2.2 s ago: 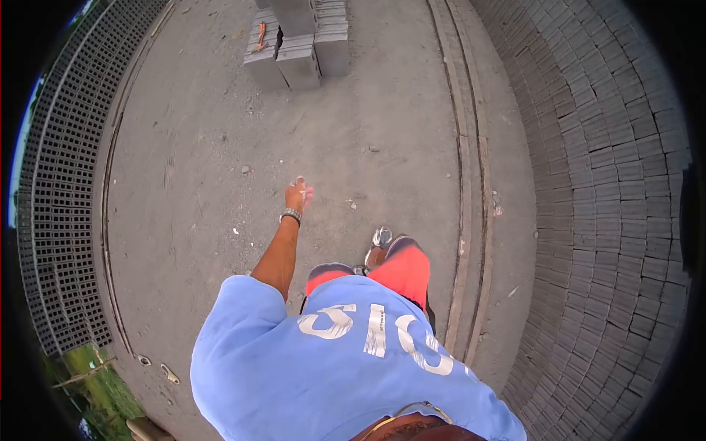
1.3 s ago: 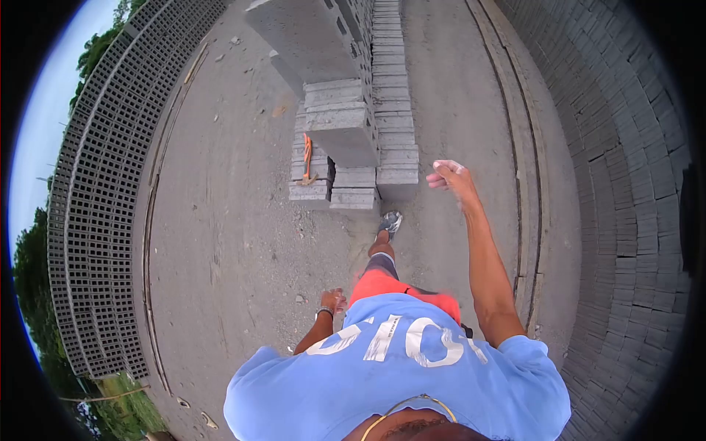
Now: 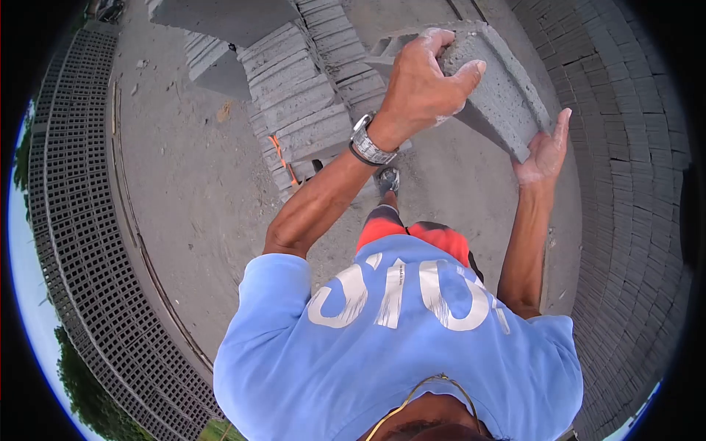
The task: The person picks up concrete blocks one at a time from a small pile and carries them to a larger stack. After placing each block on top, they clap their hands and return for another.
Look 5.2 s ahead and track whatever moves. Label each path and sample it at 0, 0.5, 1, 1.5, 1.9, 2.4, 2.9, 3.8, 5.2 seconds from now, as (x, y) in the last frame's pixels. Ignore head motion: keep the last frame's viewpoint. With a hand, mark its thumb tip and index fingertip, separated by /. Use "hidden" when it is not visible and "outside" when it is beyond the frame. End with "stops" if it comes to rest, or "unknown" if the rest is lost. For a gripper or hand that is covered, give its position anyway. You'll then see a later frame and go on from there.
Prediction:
gray hollow concrete block: (477, 88) (492, 268) (444, 311) (426, 318) (443, 328) (460, 339) (496, 361) (530, 378) (581, 391)
gray hollow concrete block: (317, 139) (317, 139) (335, 149) (356, 150) (439, 194) (519, 252) (548, 295) (568, 317) (576, 299)
left hand: (480, 74)/(457, 49) (501, 247)/(489, 249) (371, 150)/(369, 136) (360, 171)/(361, 155) (446, 213)/(446, 195) (528, 267)/(531, 253) (553, 308)/(557, 296) (573, 323)/(575, 313) (579, 383)/(574, 386)
right hand: (564, 110)/(534, 101) (516, 284)/(511, 283) (452, 325)/(451, 326) (421, 330)/(420, 329) (417, 323)/(413, 325) (460, 341)/(451, 344) (493, 365)/(487, 365) (528, 383)/(523, 384) (583, 402)/(585, 400)

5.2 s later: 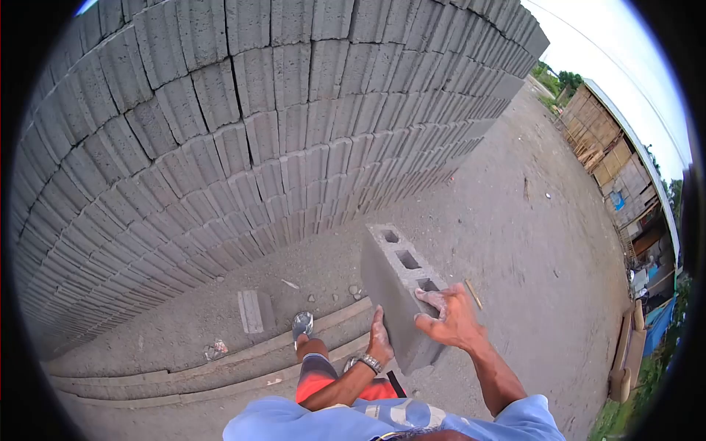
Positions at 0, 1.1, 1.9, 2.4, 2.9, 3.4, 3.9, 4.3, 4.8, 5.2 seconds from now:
gray hollow concrete block: (402, 298) outside outside outside hidden hidden hidden hidden hidden hidden
gray hollow concrete block: (256, 312) (256, 312) (256, 312) (256, 312) (256, 312) (250, 310) (255, 319) (269, 320) (375, 308) (472, 116)
left hand: (379, 305)/(398, 303) outside unknown
right hand: (421, 321)/(422, 294) outside unknown

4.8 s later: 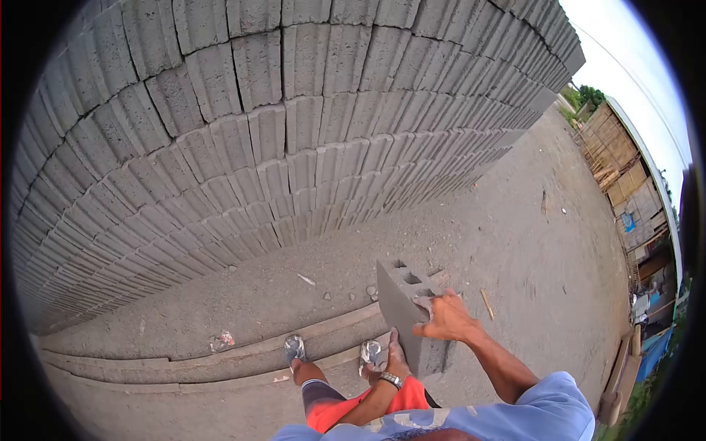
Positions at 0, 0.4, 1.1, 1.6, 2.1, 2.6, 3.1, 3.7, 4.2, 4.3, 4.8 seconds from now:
gray hollow concrete block: (410, 318) (574, 146) outside outside outside outside outside hidden hidden hidden hidden
left hand: (392, 325)/(406, 321) (509, 172)/(507, 206) outside unknown
right hand: (419, 331)/(419, 302) (614, 282)/(642, 236) unknown

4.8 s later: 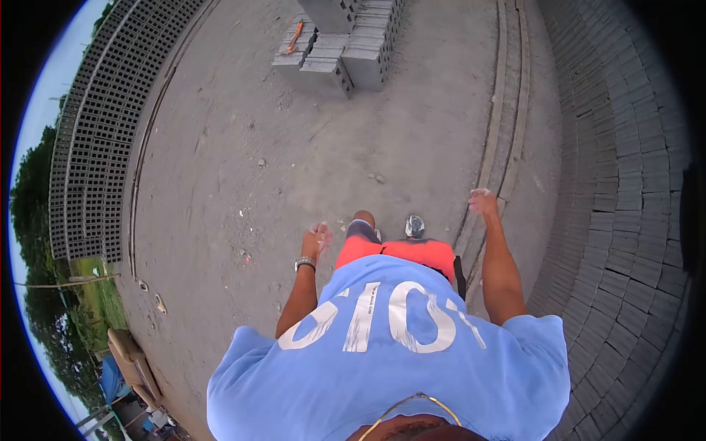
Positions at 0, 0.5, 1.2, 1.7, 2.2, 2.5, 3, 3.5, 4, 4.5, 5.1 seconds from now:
gray hollow concrete block: (364, 69) (364, 69) (366, 72) (375, 98) (380, 221) (334, 258) (305, 268) (340, 317) (373, 358) (408, 384) (443, 393)
gray hollow concrete block: (324, 82) (324, 82) (324, 82) (323, 76) (332, 88) (339, 114) (401, 201) (458, 278) (486, 329) (495, 338) (501, 344)
left hand: (325, 225)/(325, 227) (300, 163)/(302, 168) (287, 104)/(285, 114) (336, 74)/(342, 71) (317, 84)/(331, 81) (332, 111)/(341, 106) (386, 198)/(396, 188) (455, 284)/(465, 278) (484, 334)/(493, 326) (494, 340)/(495, 335) (480, 378)/(482, 369)
right hand: (473, 192)/(473, 192) (392, 84)/(395, 90) (367, 46)/(381, 58) (376, 75)/(392, 88) (360, 201)/(381, 207) (319, 246)/(332, 257) (301, 268)/(304, 275) (341, 321)/(340, 324) (376, 369)/(375, 371) (418, 405)/(421, 405) (450, 416)/(453, 414)

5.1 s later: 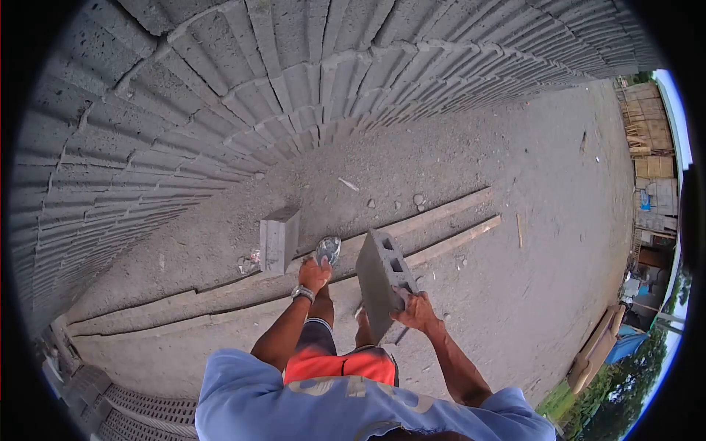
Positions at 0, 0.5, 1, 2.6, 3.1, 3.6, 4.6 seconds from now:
gray hollow concrete block: (385, 286) (500, 347) hidden hidden hidden hidden hidden
gray hollow concrete block: (279, 239) (279, 239) (279, 239) (279, 239) (279, 239) (271, 245) (302, 302)
left hand: (327, 263)/(319, 257) (463, 332)/(480, 325) unknown
right hand: (393, 315)/(398, 287) (501, 403)/(516, 373) unknown

